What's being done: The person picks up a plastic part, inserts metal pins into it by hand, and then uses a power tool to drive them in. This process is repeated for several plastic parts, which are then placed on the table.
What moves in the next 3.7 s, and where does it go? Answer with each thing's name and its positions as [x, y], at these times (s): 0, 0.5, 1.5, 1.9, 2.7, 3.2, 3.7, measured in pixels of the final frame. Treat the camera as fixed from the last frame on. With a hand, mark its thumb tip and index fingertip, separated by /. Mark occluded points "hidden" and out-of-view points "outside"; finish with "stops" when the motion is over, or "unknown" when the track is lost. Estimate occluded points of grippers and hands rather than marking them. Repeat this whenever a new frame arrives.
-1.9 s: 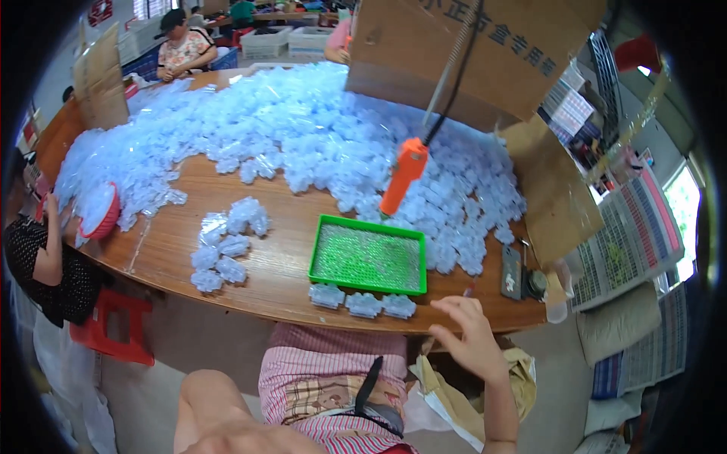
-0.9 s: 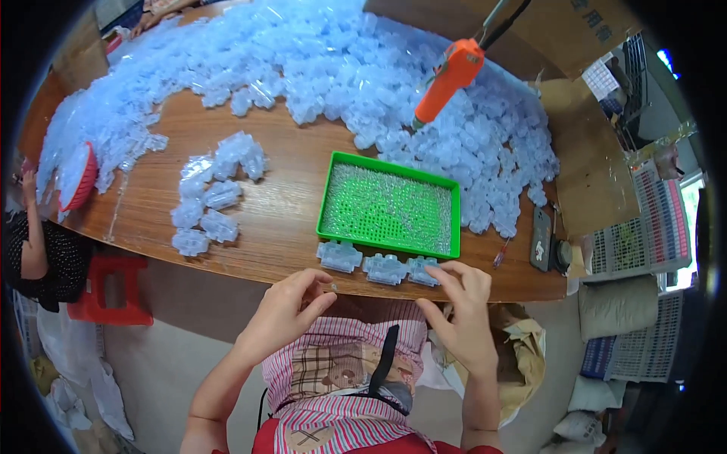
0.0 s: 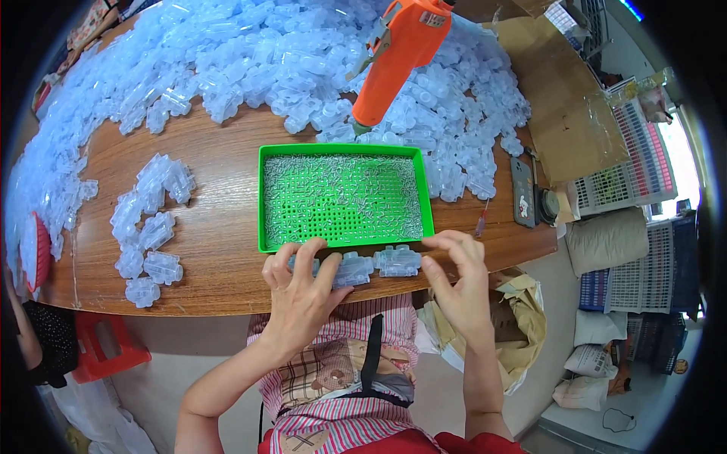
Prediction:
orange electric screwdriver: [400, 54] [400, 54] [376, 30] [336, 201] [286, 319] [271, 320] [288, 322]
translucent blue plastic part: [352, 270] [356, 295] [341, 327] [316, 317] [302, 322] stops
left hand: [341, 291]/[336, 261] [349, 314]/[335, 280] [344, 335]/[349, 329] [322, 323]/[327, 315] [306, 326]/[311, 317] stops
right hand: [428, 263]/[431, 243] [377, 291]/[374, 271] [354, 53]/[360, 41] [381, 189]/[342, 174] [347, 359]/[289, 290] [314, 363]/[275, 295] [303, 342]/[280, 303]

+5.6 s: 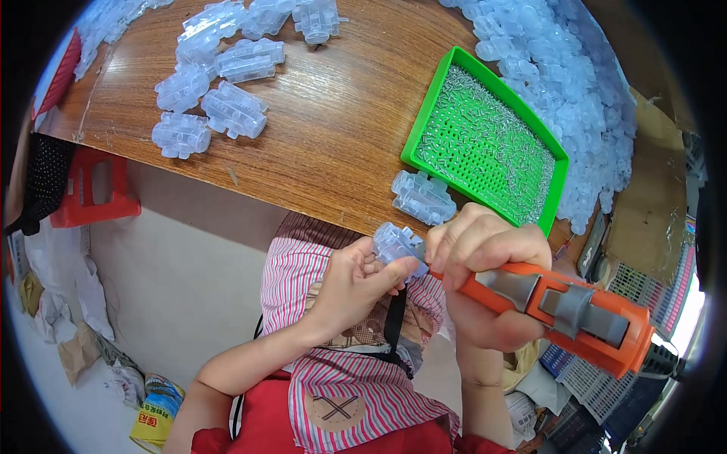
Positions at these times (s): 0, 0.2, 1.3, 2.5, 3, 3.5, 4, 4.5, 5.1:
orange electric screwdriver: [548, 304] [545, 322] [558, 296] [638, 144] [662, 112] [662, 112] [662, 112] [662, 112] [634, 305]
translucent blue plastic part: [399, 249] [398, 248] [397, 259] [351, 168] [487, 262] hidden hidden hidden hidden
translucent blue plastic part: [509, 247] [509, 247] [509, 247] [509, 247] [509, 247] [509, 247] [484, 252] [409, 269] [394, 262]
translucent blue plastic part: [424, 197] [424, 197] [424, 197] [424, 197] [424, 197] [415, 196] [360, 161] stops
left hand: [412, 262]/[405, 257] [410, 260]/[404, 256] [404, 265]/[405, 258] [357, 183]/[338, 155] [473, 292]/[467, 244] [409, 228]/[434, 217] [388, 240]/[395, 217] [403, 270]/[405, 264] [401, 267]/[405, 263]
right hand: [527, 372]/[473, 252] [498, 377]/[464, 254] [547, 317]/[471, 215] [605, 148]/[600, 113] [479, 302]/[496, 241] [511, 290]/[531, 279] [477, 272]/[503, 251] [625, 192]/[647, 151] [588, 333]/[534, 223]

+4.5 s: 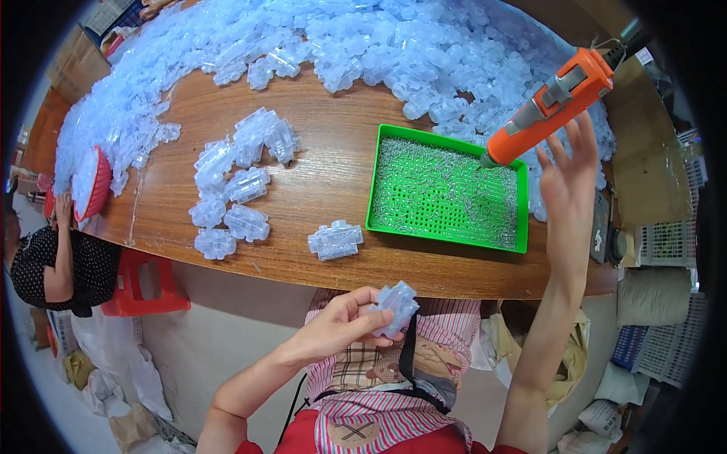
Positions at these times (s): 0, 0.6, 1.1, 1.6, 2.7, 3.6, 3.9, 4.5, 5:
orange electric screwdriver: [550, 108] [479, 273] [447, 293] [441, 328] [453, 307] [420, 320] [482, 305] [451, 304] [441, 301]
translucent blue plastic part: [393, 309] [388, 308] [390, 308] [388, 306] [386, 298] [382, 293] [390, 303] stops
right hand: [537, 172]/[566, 112] [472, 310]/[428, 245] [446, 335]/[413, 264] [397, 346]/[400, 290] [445, 347]/[417, 264] [390, 341]/[389, 253] [458, 328]/[427, 227] [410, 313]/[414, 265] [396, 313]/[403, 238]

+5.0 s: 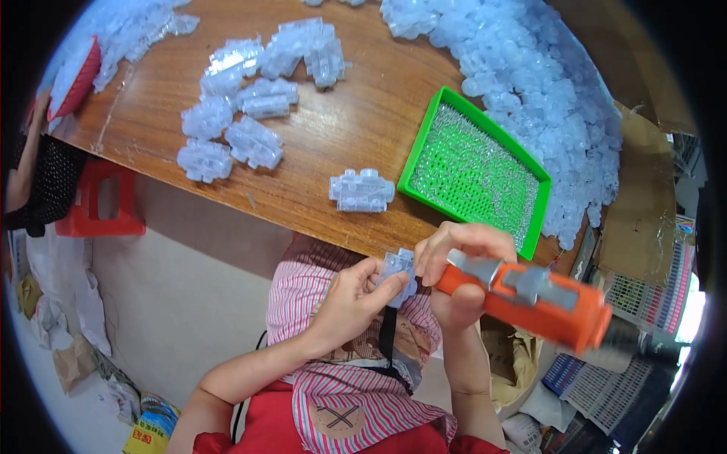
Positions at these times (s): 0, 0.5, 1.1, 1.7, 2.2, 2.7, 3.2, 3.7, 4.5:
orange electric screwdriver: [520, 297] [612, 175] [651, 137] stops
translucent blue plastic part: [398, 277] [444, 274] [505, 269] [507, 292] hidden hidden hidden hidden hidden
translucent blue plastic part: [361, 191] [361, 191] [361, 191] [361, 191] [361, 191] [356, 191] [373, 215] [416, 247] [468, 190]
left hand: [401, 279]/[396, 285] [432, 293]/[448, 254] [468, 300]/[489, 218] [478, 302]/[497, 249] unknown
right hand: [464, 300]/[461, 213] [552, 167]/[559, 142] [515, 284]/[521, 250] [523, 303]/[522, 292] [550, 322]/[556, 316] [494, 212]/[512, 194] [450, 187]/[475, 155] [537, 193]/[550, 175] [482, 192]/[488, 182]

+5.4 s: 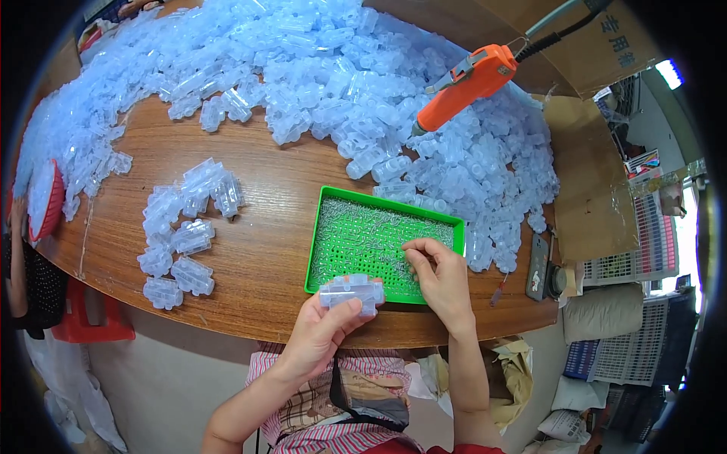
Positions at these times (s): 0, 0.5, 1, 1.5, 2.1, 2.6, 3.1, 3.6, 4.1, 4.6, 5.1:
translucent blue plastic part: [352, 294] [361, 309] [364, 310] [365, 311] [367, 311] [368, 311] [365, 311] [368, 311] [375, 310] stops
left hand: [355, 298]/[363, 279] [367, 312]/[369, 299] [369, 311]/[362, 297] [369, 310]/[363, 298] [371, 313]/[360, 299] [373, 314]/[361, 299] [373, 315]/[364, 298] [375, 314]/[367, 296] stops
right hand: [410, 252]/[409, 248] [429, 288]/[422, 277] [392, 314]/[391, 304] [399, 305]/[395, 292] [406, 266]/[411, 259] [416, 268]/[417, 264] [381, 308]/[378, 284] [384, 320]/[372, 290] [380, 301]/[374, 283] [386, 308]/[376, 293] [413, 273]/[412, 264]

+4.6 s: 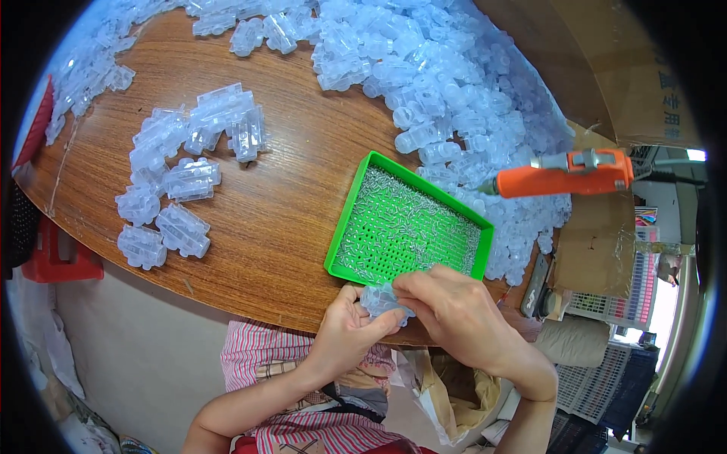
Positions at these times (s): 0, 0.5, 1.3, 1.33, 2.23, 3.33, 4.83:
orange electric screwdriver: [563, 175] [563, 175] [563, 175] [563, 175] [563, 175] [541, 232] [549, 381]
translucent blue plastic part: [385, 303] [390, 303] [378, 300] [377, 300] [400, 302] [393, 302] [390, 322]
left hand: [398, 312]/[385, 287] [398, 312]/[386, 287] [394, 311]/[382, 289] [393, 310]/[381, 290] [407, 310]/[395, 287] [397, 313]/[394, 294] [395, 332]/[383, 304]
right hand: [414, 307]/[409, 291] [439, 272]/[441, 261] [403, 303]/[401, 286] [396, 309]/[393, 288] [578, 251]/[615, 237] [571, 234]/[519, 183] [570, 451]/[530, 360]

